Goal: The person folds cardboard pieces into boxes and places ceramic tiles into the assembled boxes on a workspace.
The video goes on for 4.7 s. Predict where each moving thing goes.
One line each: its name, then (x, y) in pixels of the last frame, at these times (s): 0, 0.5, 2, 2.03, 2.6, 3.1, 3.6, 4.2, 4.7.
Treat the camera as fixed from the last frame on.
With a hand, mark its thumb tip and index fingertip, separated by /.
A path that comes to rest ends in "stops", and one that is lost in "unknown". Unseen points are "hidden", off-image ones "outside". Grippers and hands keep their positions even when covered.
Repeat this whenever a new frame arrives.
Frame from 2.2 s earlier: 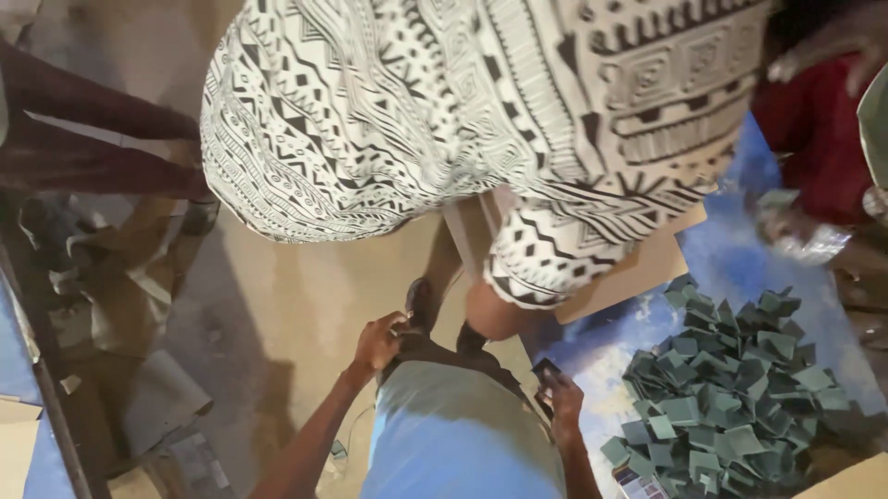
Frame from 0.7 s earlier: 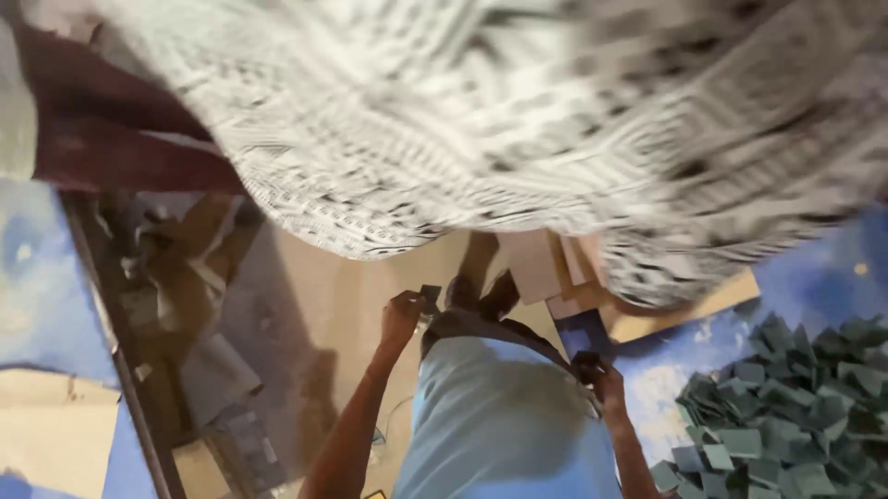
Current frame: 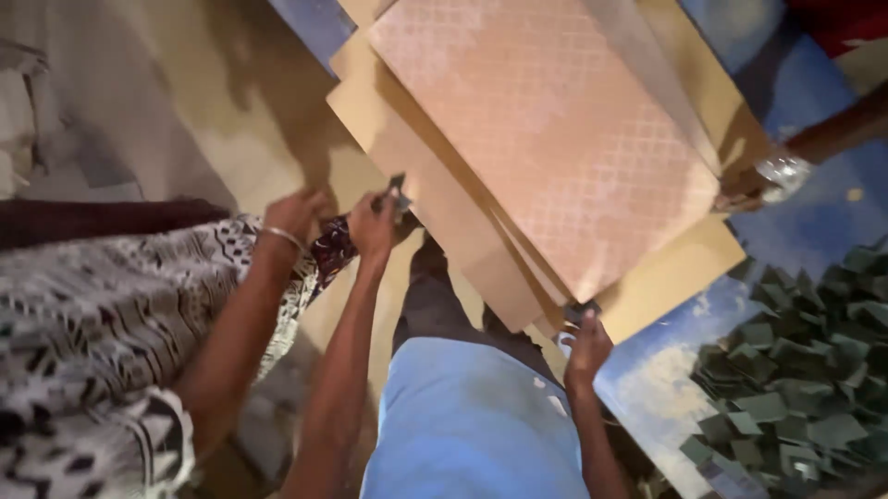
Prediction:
yellow-brown cardboard box blank: (541, 152) (541, 152) (517, 171) (511, 168) (507, 157) (517, 161) (502, 151) (508, 172) (649, 35)
stack of pinkish ceramic tiles: (544, 125) (544, 125) (516, 161) (511, 159) (510, 149) (519, 153) (493, 161) (506, 173) (646, 36)
dark green corner protector: (394, 194) (328, 68) hidden hidden hidden hidden hidden hidden hidden
left hand: (394, 195)/(387, 197) (333, 65)/(329, 71) (331, 87)/(324, 61) (331, 86)/(327, 58) (358, 90)/(334, 75) (355, 96)/(350, 107) (335, 50)/(335, 60) (458, 225)/(498, 215) (504, 230)/(535, 198)
right hand: (589, 313)/(578, 316) (572, 323)/(570, 323) (552, 334)/(562, 336) (550, 334)/(564, 332) (553, 325)/(554, 319) (550, 332)/(543, 328) (540, 326)/(525, 323) (543, 350)/(547, 344) (534, 362)/(523, 349)

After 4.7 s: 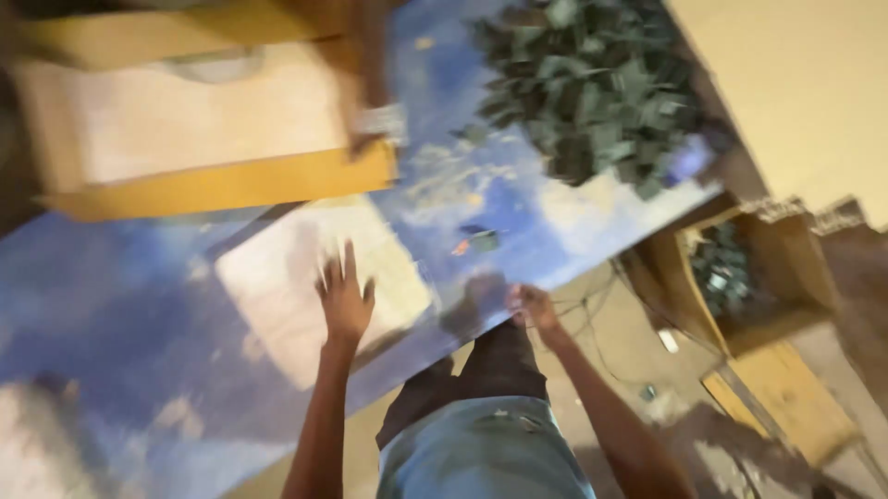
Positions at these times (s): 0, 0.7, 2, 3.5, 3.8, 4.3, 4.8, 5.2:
yellow-brown cardboard box blank: (798, 97) outside (389, 232) (208, 303) (277, 299) stops
white wrapped square block: (322, 288) (284, 274) (259, 271) hidden hidden hidden hidden hidden
dark green corner protector: hidden hidden hidden (433, 210) (433, 210) (452, 232) (473, 322) (419, 329)
left hand: (377, 283)/(352, 247) (430, 274)/(383, 257) (385, 271)/(372, 254) (345, 360)/(342, 362) (423, 369)/(425, 365) (443, 322)/(431, 314) (491, 317)/(485, 314) (496, 331)/(491, 326)
right hand: (526, 289)/(514, 289) (718, 143)/(779, 108) (478, 324)/(441, 306) (502, 299)/(499, 284) (498, 208)/(495, 191) (488, 204)/(493, 211) (481, 176)/(483, 174) (449, 120)/(437, 119)

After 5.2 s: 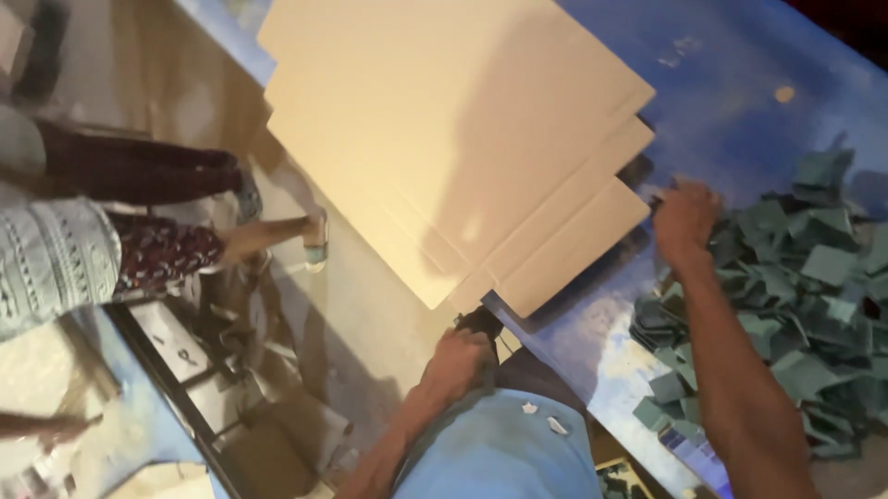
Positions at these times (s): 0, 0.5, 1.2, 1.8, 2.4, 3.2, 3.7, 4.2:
dark green corner protector: (479, 326) (500, 408) (477, 439) (378, 321) (395, 364) hidden hidden hidden
dark green corner protector: hidden (595, 329) (545, 392) (587, 310) (592, 280) (549, 296) hidden hidden
left hand: (489, 375)/(491, 367) (494, 413)/(530, 392) (485, 410)/(492, 397) (415, 302)/(408, 288) (424, 331)/(421, 331) (391, 374)/(393, 369) (372, 376)/(367, 361) (366, 372)/(371, 360)
right hand: (658, 205)/(652, 191) (605, 329)/(606, 322) (544, 393)/(554, 397) (590, 312)/(590, 302) (592, 276)/(589, 272) (548, 287)/(550, 289) (529, 295)/(531, 286) (525, 270)/(522, 277)

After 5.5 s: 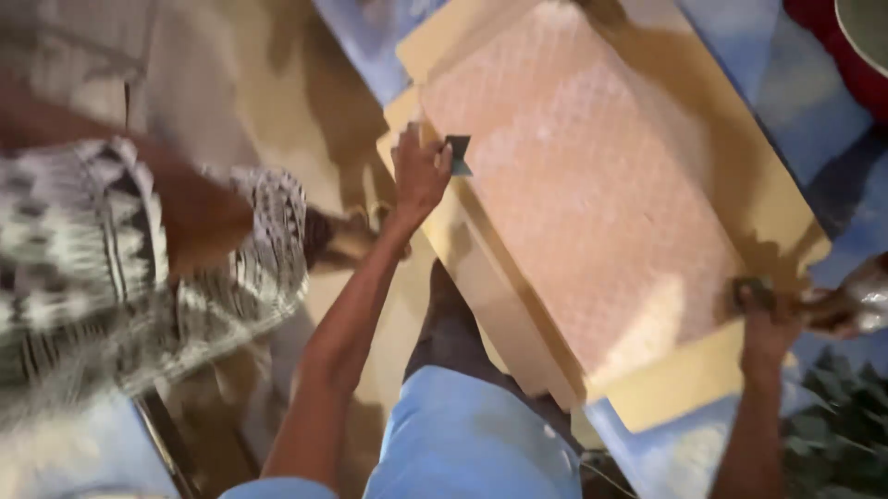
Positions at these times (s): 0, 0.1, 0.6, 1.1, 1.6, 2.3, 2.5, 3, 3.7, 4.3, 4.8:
yellow-brown cardboard box blank: (597, 201) (597, 201) (597, 201) (597, 201) (597, 201) (597, 201) (597, 201) (597, 201) (579, 225) (583, 259) (574, 263)
stack of pinkish ceramic tiles: (583, 194) (592, 202) (586, 198) (588, 218) (588, 218) (588, 218) (588, 218) (588, 218) (588, 218) (582, 259) (575, 255)
dark green corner protector: (457, 154) (446, 131) (458, 122) (378, 156) (432, 275) (407, 160) (415, 164) (412, 158) hidden hidden hidden
dark green corner protector: (751, 294) (760, 298) (746, 315) (644, 412) (612, 405) (618, 401) (629, 401) (620, 398) hidden hidden hidden
left hand: (451, 153)/(442, 152) (443, 120)/(436, 121) (449, 111)/(442, 125) (378, 152)/(378, 158) (429, 277)/(438, 268) (406, 155)/(406, 161) (417, 153)/(413, 171) (417, 140)/(412, 167) (430, 128)/(423, 155) (412, 164)/(407, 160) (419, 172)/(419, 156)
right hand: (752, 297)/(764, 300) (764, 295)/(776, 276) (768, 314)/(761, 309) (669, 411)/(657, 402) (606, 404)/(602, 395) (627, 409)/(620, 400) (632, 403)/(623, 397) (622, 398)/(612, 391) (605, 405)/(595, 393) (602, 422)/(594, 409) (591, 423)/(587, 427)

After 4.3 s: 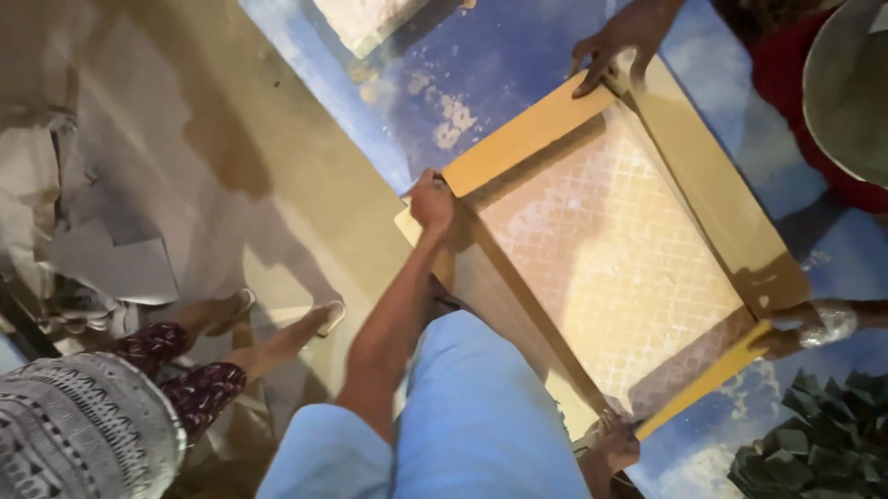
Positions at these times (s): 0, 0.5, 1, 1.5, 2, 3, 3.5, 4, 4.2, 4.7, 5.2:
yellow-brown cardboard box blank: (610, 263) (609, 266) (612, 264) (616, 271) (601, 317) outside outside hidden hidden hidden hidden
yellow-brown cardboard box blank: outside outside outside outside outside outside outside outside (757, 305) (575, 230) (542, 169)
stack of pinkish ceramic tiles: (610, 263) (611, 259) (616, 257) (620, 274) (707, 374) outside hidden hidden hidden hidden hidden
left hand: (448, 181)/(441, 177) (452, 189)/(450, 173) (465, 182)/(451, 190) (461, 185)/(452, 166) (518, 372)/(545, 353) outside outside (765, 484)/(769, 413) (583, 330)/(593, 322) (487, 312)/(480, 307) (457, 301)/(442, 293)
right hand: (627, 417)/(615, 406) (621, 418)/(616, 423) (634, 417)/(614, 410) (638, 414)/(617, 411) (620, 429)/(599, 408) outside outside outside (600, 426)/(591, 381) (538, 389)/(540, 365) (658, 475)/(658, 466)

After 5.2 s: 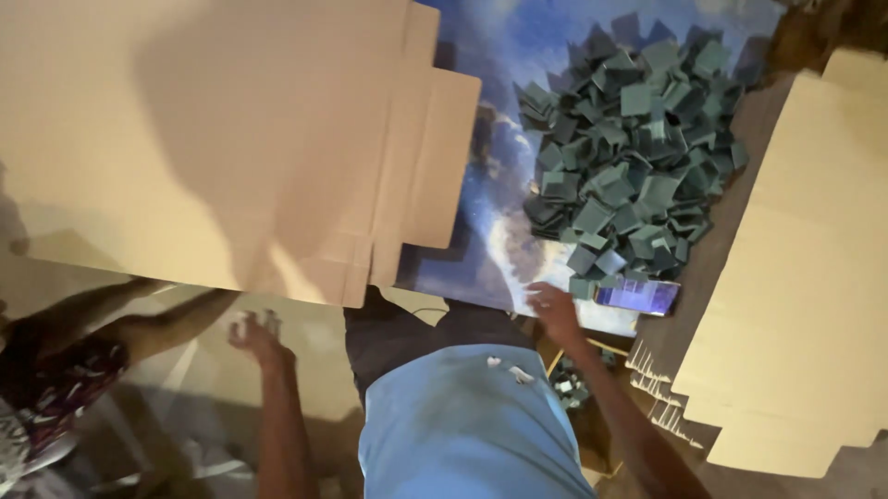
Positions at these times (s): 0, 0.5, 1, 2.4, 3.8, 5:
dark green corner protector: hidden hidden (575, 321) (434, 369) (296, 313) (55, 210)
dark green corner protector: hidden (638, 297) (570, 316) (502, 337) (424, 200) (442, 219)
left hand: (251, 314)/(235, 317) (435, 338)/(428, 328) (581, 321)/(580, 309) (437, 371)/(434, 363) (297, 319)/(299, 309) (50, 204)/(63, 212)
right hand: (530, 297)/(527, 289) (628, 297)/(639, 290) (570, 325)/(561, 318) (499, 343)/(506, 339) (434, 192)/(429, 201) (444, 208)/(434, 212)

